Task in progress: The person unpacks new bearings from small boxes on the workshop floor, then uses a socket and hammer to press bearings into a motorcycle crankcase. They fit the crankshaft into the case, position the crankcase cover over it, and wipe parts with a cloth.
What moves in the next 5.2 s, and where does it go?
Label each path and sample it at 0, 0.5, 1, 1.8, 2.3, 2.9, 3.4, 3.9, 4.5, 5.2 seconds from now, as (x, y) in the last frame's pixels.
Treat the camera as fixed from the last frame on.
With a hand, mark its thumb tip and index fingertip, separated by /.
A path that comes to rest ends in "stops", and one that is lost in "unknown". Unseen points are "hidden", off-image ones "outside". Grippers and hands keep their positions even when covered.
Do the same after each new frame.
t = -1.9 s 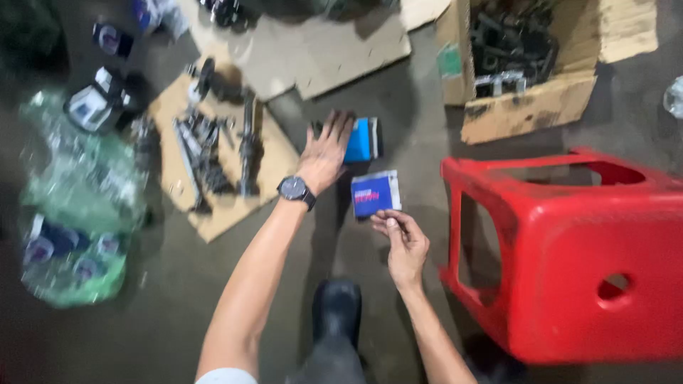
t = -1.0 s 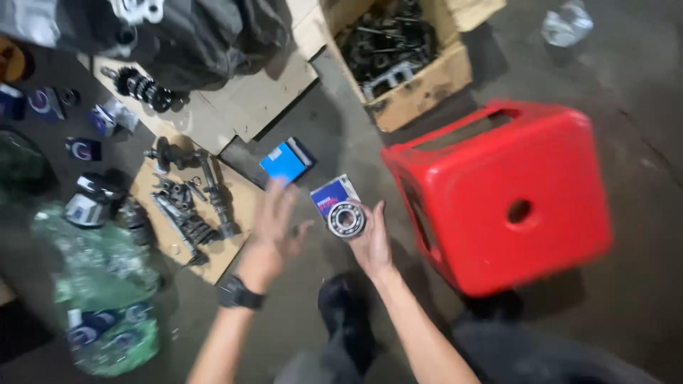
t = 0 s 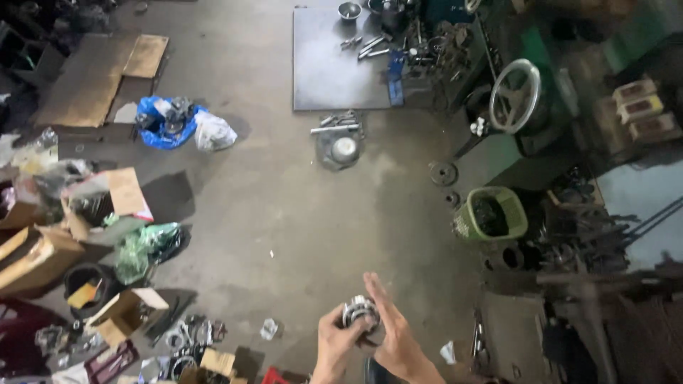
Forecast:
steel ball bearing: (360, 315) (285, 149) (290, 40) outside (347, 5) (357, 63) (372, 51) (387, 35) (383, 24) outside
steel crankshaft with connecting rod: hidden hidden hidden (406, 4) (406, 4) (393, 11) (395, 17) (404, 15) (364, 32) (360, 35)
left hand: (369, 321)/(366, 314) (287, 150)/(290, 146) (275, 30)/(286, 35) outside outside outside outside outside outside/(370, 11) outside/(369, 16)
right hand: (351, 343)/(366, 284) (276, 158)/(303, 111) (287, 45)/(307, 13) outside (337, 3)/(352, 5) (356, 60)/(359, 65) (377, 51)/(373, 53) (393, 42)/(386, 29) (374, 23)/(392, 22) outside

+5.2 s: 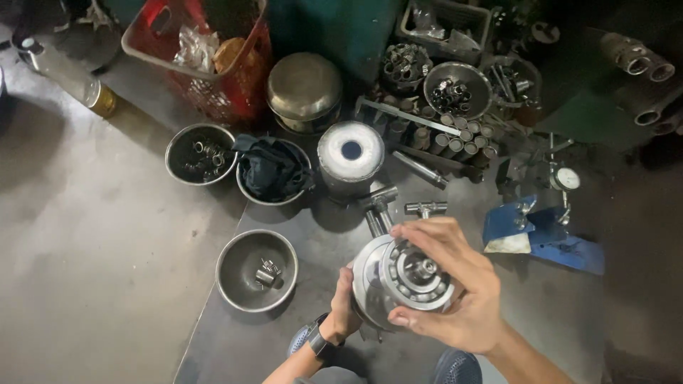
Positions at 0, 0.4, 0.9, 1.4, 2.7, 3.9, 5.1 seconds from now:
steel ball bearing: (416, 274) (408, 279) (410, 283) (412, 289) (414, 293) (431, 250) (440, 253)
steel crankshaft with connecting rod: (391, 282) (390, 286) (392, 290) (393, 296) (394, 303) (424, 293) (436, 292)
left hand: (343, 269)/(385, 251) (340, 272)/(385, 254) (343, 276)/(385, 257) (344, 282)/(385, 261) (342, 292)/(378, 265) (379, 310)/(410, 272) (393, 306)/(419, 282)
right hand: (395, 318)/(407, 231) (386, 321)/(404, 232) (391, 326)/(404, 238) (391, 330)/(405, 248) (399, 337)/(404, 256) (436, 289)/(415, 227) (446, 287)/(429, 230)

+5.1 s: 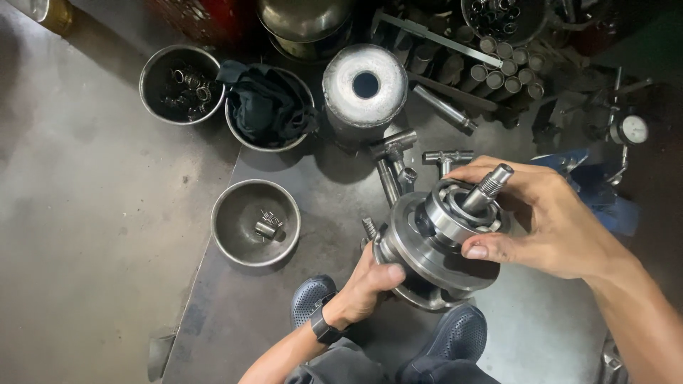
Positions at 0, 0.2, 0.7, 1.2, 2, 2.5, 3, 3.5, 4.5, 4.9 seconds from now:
steel ball bearing: (463, 212) (462, 212) (455, 209) (458, 213) (472, 253) (361, 218) (357, 218) (393, 233) (423, 232) (420, 229)
steel crankshaft with connecting rod: (438, 249) (438, 250) (433, 246) (433, 248) (418, 247) (365, 220) (361, 219) (388, 233) (409, 232) (408, 230)
short steel driver tube: hidden hidden hidden hidden hidden (469, 210) (455, 232) (487, 104) (521, 220) (512, 223)
left hand: (398, 269)/(423, 239) (394, 266)/(421, 230) (392, 267)/(420, 231) (391, 268)/(415, 238) (404, 272)/(408, 210) (370, 238)/(357, 203) (369, 249)/(358, 213) (390, 250)/(374, 209) (404, 260)/(380, 205) (402, 258)/(378, 209)
right hand: (466, 254)/(451, 182) (470, 254)/(450, 181) (461, 245)/(446, 178) (458, 253)/(449, 183) (445, 308)/(470, 203) (518, 131)/(521, 124) (446, 212)/(446, 211) (488, 102)/(492, 90) (532, 241)/(553, 189) (525, 250)/(541, 194)

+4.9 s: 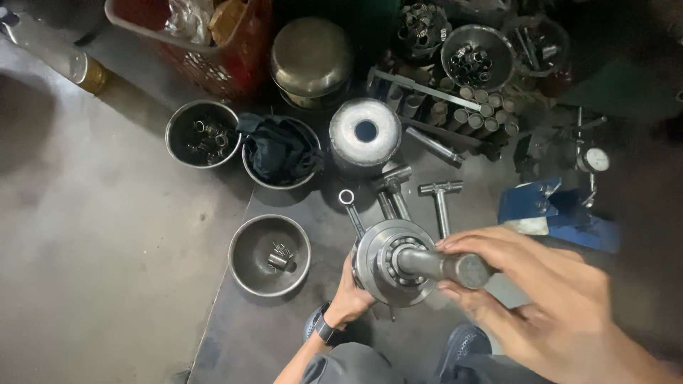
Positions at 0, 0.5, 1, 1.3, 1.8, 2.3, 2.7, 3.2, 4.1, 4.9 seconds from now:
steel ball bearing: (404, 260) (406, 261) (404, 262) (405, 261) (383, 233) (369, 220) (376, 246) (364, 224) (357, 207) (359, 70)
steel crankshaft with connecting rod: (394, 262) (395, 263) (393, 262) (396, 262) (381, 258) (369, 255) (374, 276) (371, 264) (377, 215) (381, 73)
short steel driver tube: (443, 266) (460, 261) (481, 255) (509, 238) (460, 219) (451, 202) stops
left hand: (389, 291)/(364, 244) (390, 291)/(364, 242) (386, 288)/(362, 242) (388, 289)/(367, 243) (356, 278)/(360, 243) (336, 272)/(365, 255) (339, 290)/(367, 264) (332, 261)/(385, 269) (333, 210)/(382, 173) (341, 267)/(343, 255)
right hand: (451, 291)/(455, 242) (475, 276)/(479, 231) (488, 266)/(501, 225) (519, 246)/(527, 218) (456, 191)/(474, 194) (398, 256)/(399, 155) (410, 189)/(380, 175) (418, 217)/(403, 219) (388, 231)/(394, 212) (406, 64)/(413, 50)

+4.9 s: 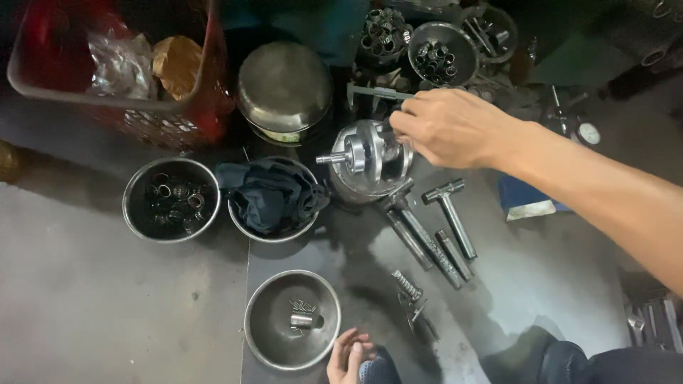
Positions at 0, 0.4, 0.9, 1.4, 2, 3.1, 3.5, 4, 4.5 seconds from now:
steel ball bearing: (353, 156) (368, 153) (358, 119) (345, 81) hidden (523, 50) (512, 58) hidden hidden
steel crankshaft with connecting rod: (378, 155) (382, 157) (337, 162) (361, 122) (477, 108) (511, 96) (499, 101) (465, 115) (497, 127)
brown-handled tool: hidden hidden hidden (506, 74) (555, 78) (586, 54) (573, 80) (637, 48) outside
left hand: (356, 346)/(353, 330) (374, 178)/(357, 144) (324, 132)/(314, 129) (350, 81)/(350, 87) (486, 75)/(488, 65) (529, 60)/(538, 39) (514, 69)/(525, 48) (508, 97)/(514, 78) (587, 105)/(595, 80)
right hand: (403, 142)/(407, 129) (389, 142)/(394, 119) (522, 104)/(518, 82) (502, 90)/(518, 65) (604, 88)/(583, 61) (621, 74)/(610, 43) (601, 91)/(595, 69) (518, 114)/(521, 77) (583, 106)/(585, 66)

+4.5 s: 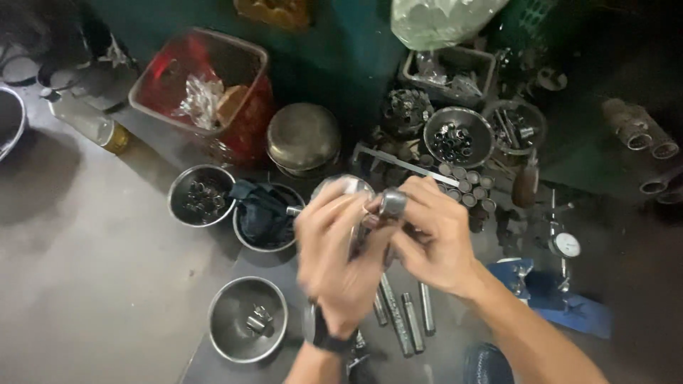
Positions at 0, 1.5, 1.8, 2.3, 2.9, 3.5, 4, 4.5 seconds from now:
steel ball bearing: hidden (385, 250) (378, 241) (382, 228) (356, 195) (378, 183) hidden hidden
steel crankshaft with connecting rod: (365, 221) (423, 261) (413, 241) (412, 237) (376, 201) (291, 180) stops
blue crankshaft truing stand: (550, 299) (550, 299) (550, 299) (550, 299) (550, 299) (550, 299) (550, 299) (562, 289)
left hand: (391, 229)/(378, 215) (373, 229)/(400, 223) (366, 225)/(385, 211) (362, 218)/(390, 203) (295, 242)/(294, 231) (317, 262)/(323, 246) (452, 204)/(447, 192) (467, 311)/(458, 249)
right hand: (387, 229)/(383, 202) (481, 207)/(470, 178) (462, 310)/(440, 271) (423, 223)/(429, 211) (380, 193)/(386, 186) (451, 292)/(435, 270) (551, 338)/(561, 336) (560, 335)/(563, 281)

